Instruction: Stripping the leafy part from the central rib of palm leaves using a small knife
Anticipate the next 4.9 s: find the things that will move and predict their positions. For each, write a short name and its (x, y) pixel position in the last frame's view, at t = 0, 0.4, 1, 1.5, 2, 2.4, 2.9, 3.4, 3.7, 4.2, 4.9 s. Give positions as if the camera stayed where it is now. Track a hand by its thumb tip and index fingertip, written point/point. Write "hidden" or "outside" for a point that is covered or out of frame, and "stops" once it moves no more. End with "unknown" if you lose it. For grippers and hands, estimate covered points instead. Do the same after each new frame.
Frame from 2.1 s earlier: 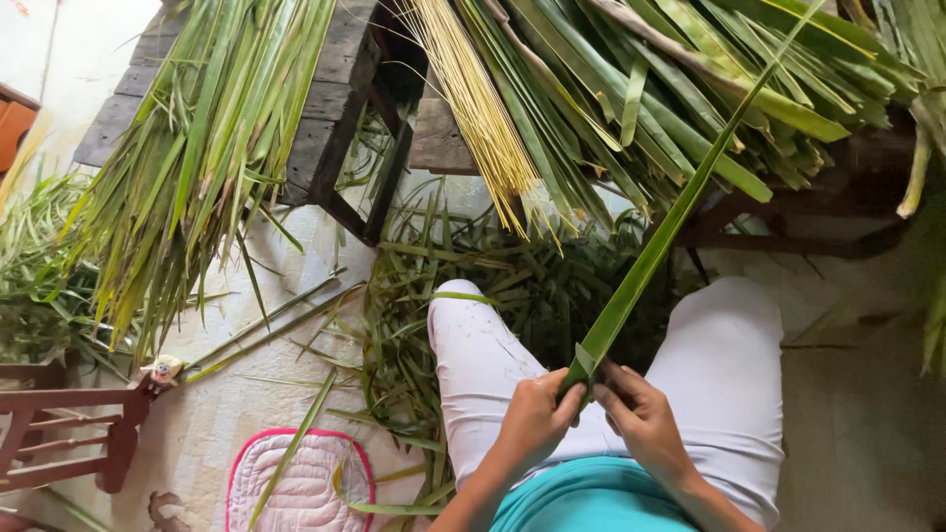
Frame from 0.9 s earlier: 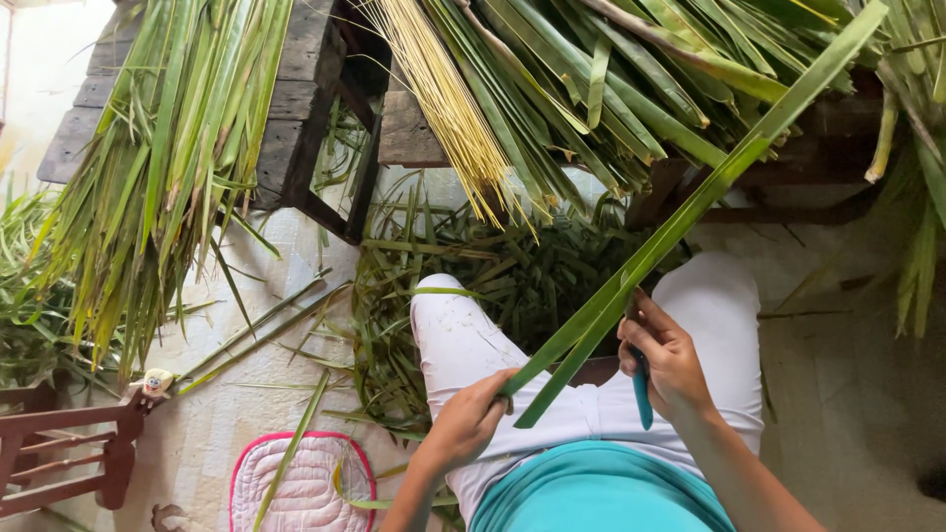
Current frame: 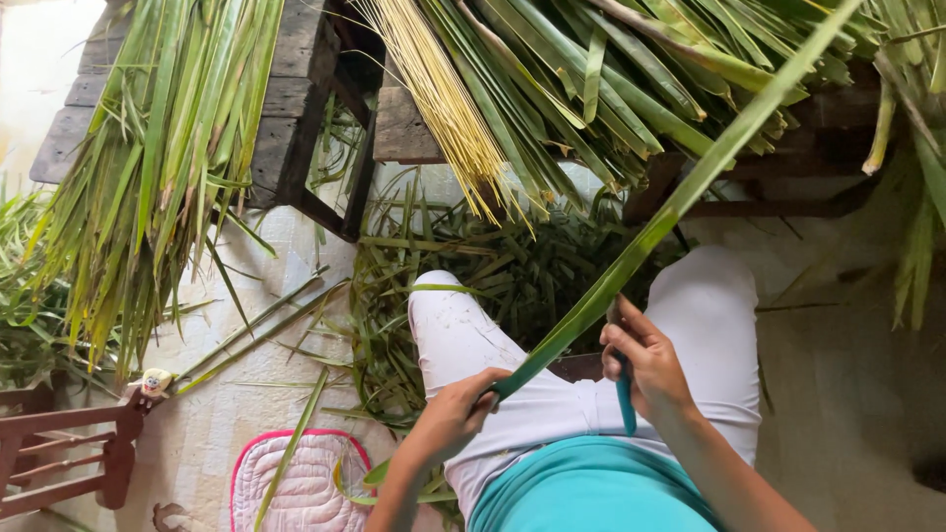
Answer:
green palm leaflet with central rib: (643, 247) (626, 243) (610, 276) (602, 292) (584, 288) (582, 293) (573, 314) (583, 331) (585, 332) (563, 339) (529, 349)
small knife with teal handle: (622, 377) (602, 383) (614, 373) (637, 355) (595, 373) (605, 366) (589, 386) (594, 383) (596, 368) (607, 372) (657, 333)
left hand: (493, 401)/(514, 377) (551, 371)/(548, 334) (516, 386)/(526, 367) (529, 380)/(533, 367) (520, 358)/(528, 359) (537, 352)/(542, 364) (554, 339)/(562, 343) (571, 353)/(570, 341) (564, 358)/(571, 334) (550, 354)/(561, 337) (501, 378)/(510, 356)
right hand: (613, 332)/(613, 291) (586, 349)/(585, 305) (598, 333)/(603, 295) (627, 313)/(634, 275) (578, 344)/(572, 304) (592, 331)/(592, 292) (569, 360)/(563, 315) (579, 358)/(568, 317) (578, 340)/(568, 356) (586, 344)/(581, 331) (656, 298)/(648, 265)

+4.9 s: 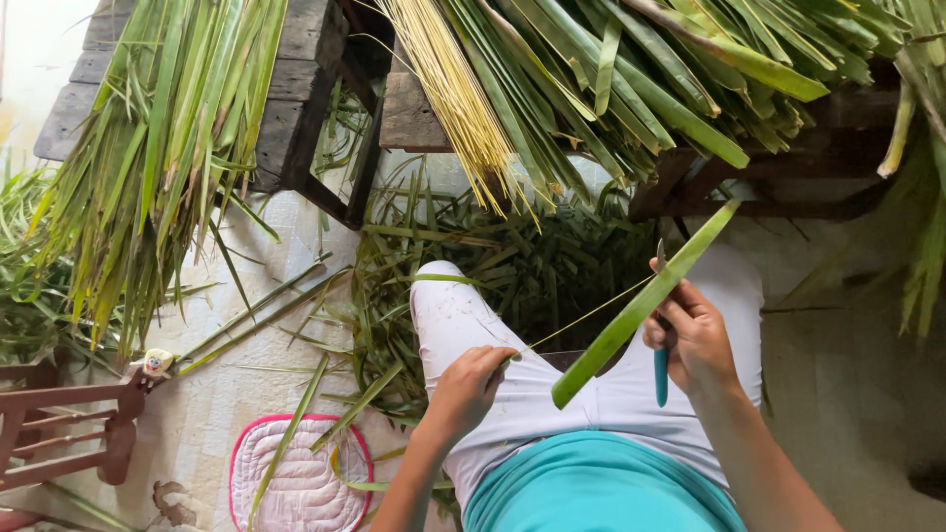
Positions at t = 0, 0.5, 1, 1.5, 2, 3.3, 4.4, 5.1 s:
green palm leaflet with central rib: (532, 346) (575, 322) (548, 327) (499, 332) (471, 295) (567, 323) (544, 341) (575, 320)
small knife with teal handle: (661, 332) (634, 342) (649, 320) (675, 302) (661, 293) (596, 369) (599, 374) (601, 376)
left hand: (503, 373)/(512, 352) (556, 337)/(576, 321) (533, 344)/(548, 319) (485, 345)/(505, 327) (460, 310)/(472, 296) (552, 340)/(562, 340) (522, 354)/(534, 365) (566, 341)/(578, 323)
right hand: (661, 298)/(654, 264) (629, 312)/(631, 274) (651, 286)/(657, 249) (679, 267)/(689, 229) (648, 290)/(654, 248) (586, 350)/(576, 306) (587, 368)/(581, 302) (592, 366)/(584, 313)

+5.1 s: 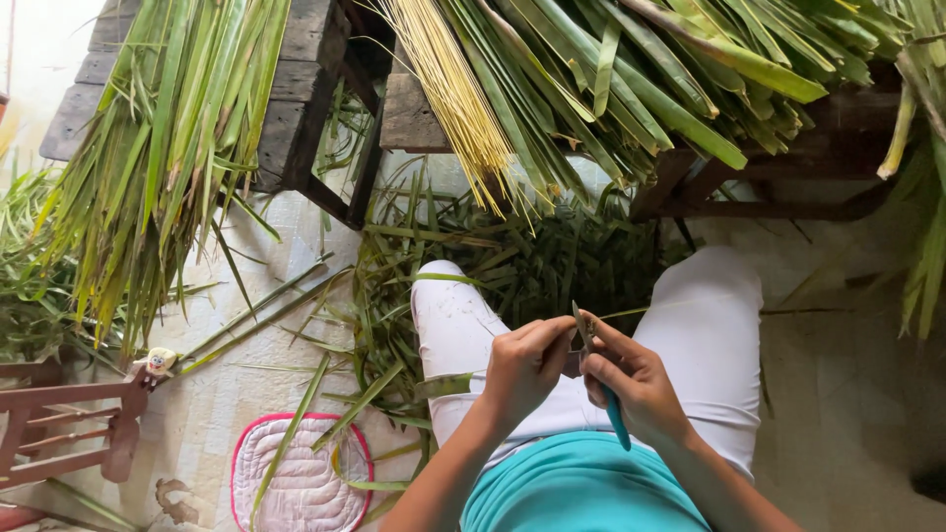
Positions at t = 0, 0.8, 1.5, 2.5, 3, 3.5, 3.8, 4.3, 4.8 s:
green palm leaflet with central rib: (573, 321) (552, 330) (552, 340) (539, 338) (550, 333) (532, 337) (567, 324) (546, 331) (554, 336)
small knife with teal handle: (600, 377) (684, 363) (686, 348) (641, 360) (596, 390) (699, 328) (602, 386) (638, 364) (630, 364)
left hand: (564, 341)/(576, 324) (542, 342)/(547, 338) (539, 350)/(547, 353) (528, 353)/(529, 342) (541, 347)/(544, 338) (524, 345)/(529, 348) (567, 335)/(573, 331) (529, 341)/(537, 336) (543, 351)/(543, 351)
right hand: (591, 367)/(583, 313) (686, 318)/(680, 265) (685, 307)/(677, 263) (636, 326)/(619, 286) (579, 370)/(565, 317) (701, 283)/(697, 239) (588, 355)/(578, 313) (628, 320)/(621, 275) (623, 338)/(605, 293)

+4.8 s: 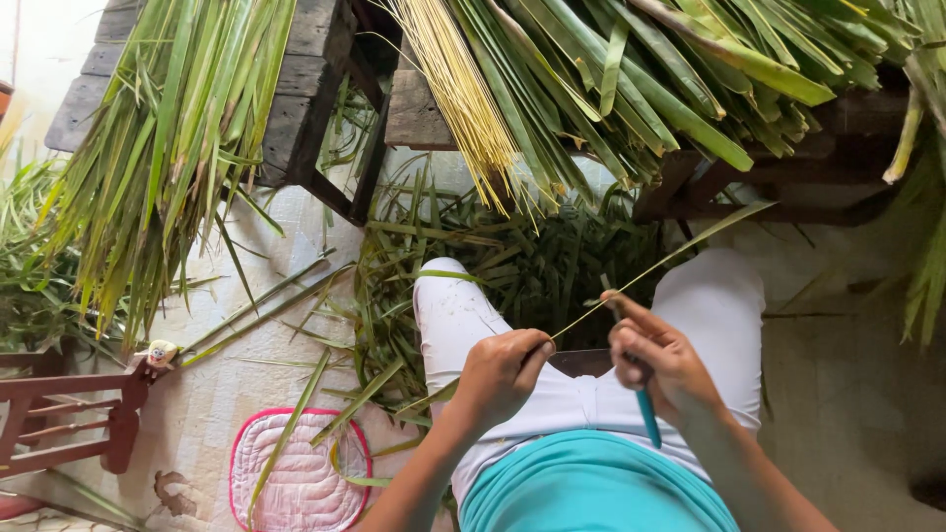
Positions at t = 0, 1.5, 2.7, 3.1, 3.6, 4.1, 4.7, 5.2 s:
green palm leaflet with central rib: (557, 335) (564, 340) (561, 340) (534, 338) (576, 328) (570, 331) (564, 333) (573, 334)
small knife with teal handle: (633, 365) (600, 388) (628, 378) (728, 319) (618, 373) (645, 355) (659, 344) (633, 367)
left hand: (546, 350)/(546, 350) (551, 351)/(559, 370) (545, 354)/(549, 368) (503, 358)/(509, 380) (567, 355)/(578, 332) (548, 343)/(559, 333) (550, 350)/(551, 349) (562, 351)/(570, 372)
right hand: (626, 338)/(609, 293) (586, 369)/(572, 328) (615, 346)/(599, 309) (735, 279)/(722, 246) (606, 341)/(597, 303) (640, 320)/(626, 285) (659, 305)/(644, 273) (623, 332)/(609, 302)

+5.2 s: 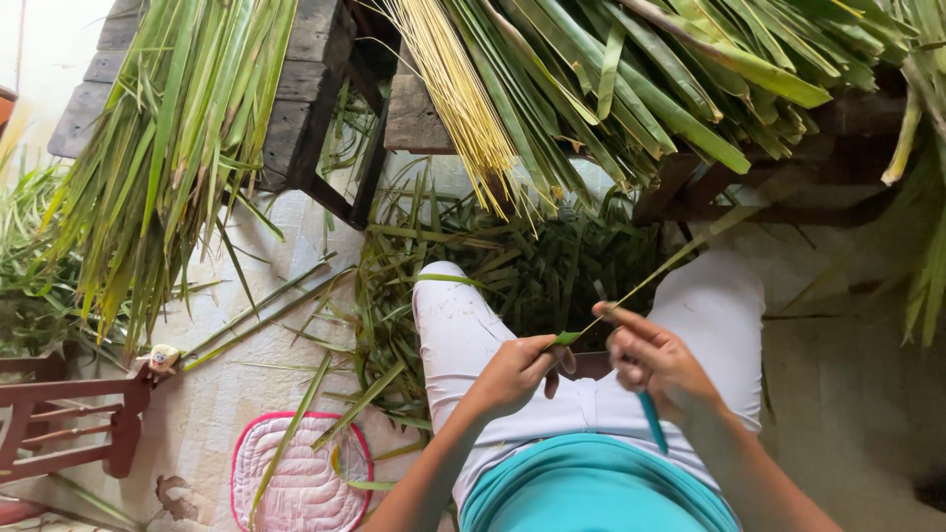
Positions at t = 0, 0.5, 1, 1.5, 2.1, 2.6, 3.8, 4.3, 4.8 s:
green palm leaflet with central rib: (573, 335) (566, 339) (525, 329) (588, 326) (582, 321) (596, 331) (557, 310) (570, 325) (559, 331)
small knife with teal handle: (633, 369) (637, 364) (692, 344) (642, 346) (599, 386) (603, 374) (606, 371) (603, 369) (638, 343)
left hand: (562, 353)/(570, 374) (542, 362)/(554, 371) (494, 362)/(508, 365) (539, 362)/(554, 336) (575, 349)/(570, 346) (575, 349)/(572, 340) (531, 342)/(533, 311) (551, 351)/(555, 317) (532, 364)/(537, 330)
right hand: (623, 334)/(609, 304) (632, 330)/(611, 298) (698, 303)/(682, 259) (641, 312)/(629, 277) (584, 366)/(576, 315) (590, 350)/(579, 312) (597, 360)/(594, 307) (591, 348)/(583, 334) (634, 313)/(628, 271)

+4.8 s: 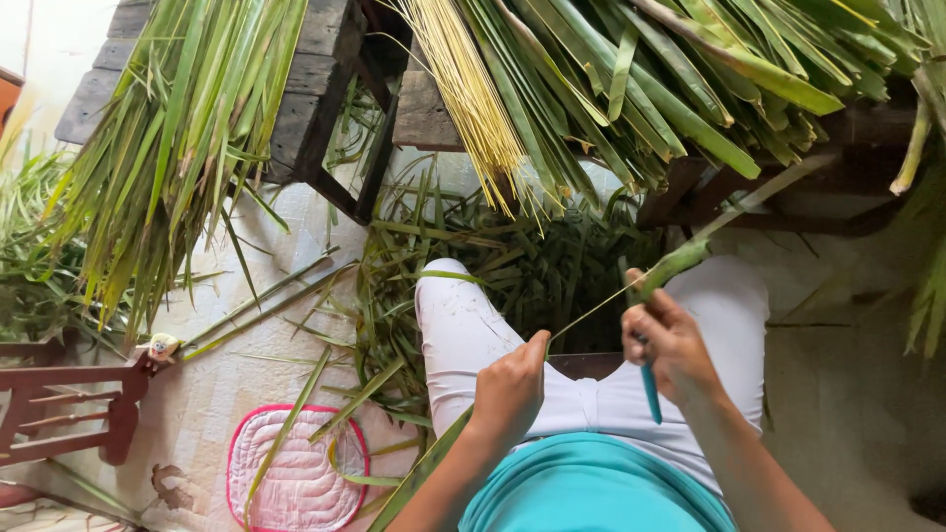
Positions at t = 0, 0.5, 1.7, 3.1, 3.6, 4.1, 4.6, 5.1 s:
green palm leaflet with central rib: (562, 331) (583, 326) (585, 319) (572, 332) (584, 323) (584, 316) (592, 326) (582, 326)
small knife with teal handle: (641, 344) (602, 392) (612, 390) (681, 337) (634, 364) (593, 390) (600, 380) (604, 356)
left hand: (534, 363)/(540, 329) (564, 353)/(564, 380) (558, 350)/(565, 324) (545, 356)/(551, 375) (550, 356)/(564, 341) (557, 353)/(557, 347) (573, 350)/(566, 334) (556, 350)/(561, 327)
right hand: (637, 314)/(632, 272) (588, 361)/(572, 334) (597, 352)/(581, 321) (680, 295)/(662, 264) (626, 327)/(612, 292) (578, 374)/(569, 324) (588, 357)/(575, 322) (598, 341)/(586, 327)

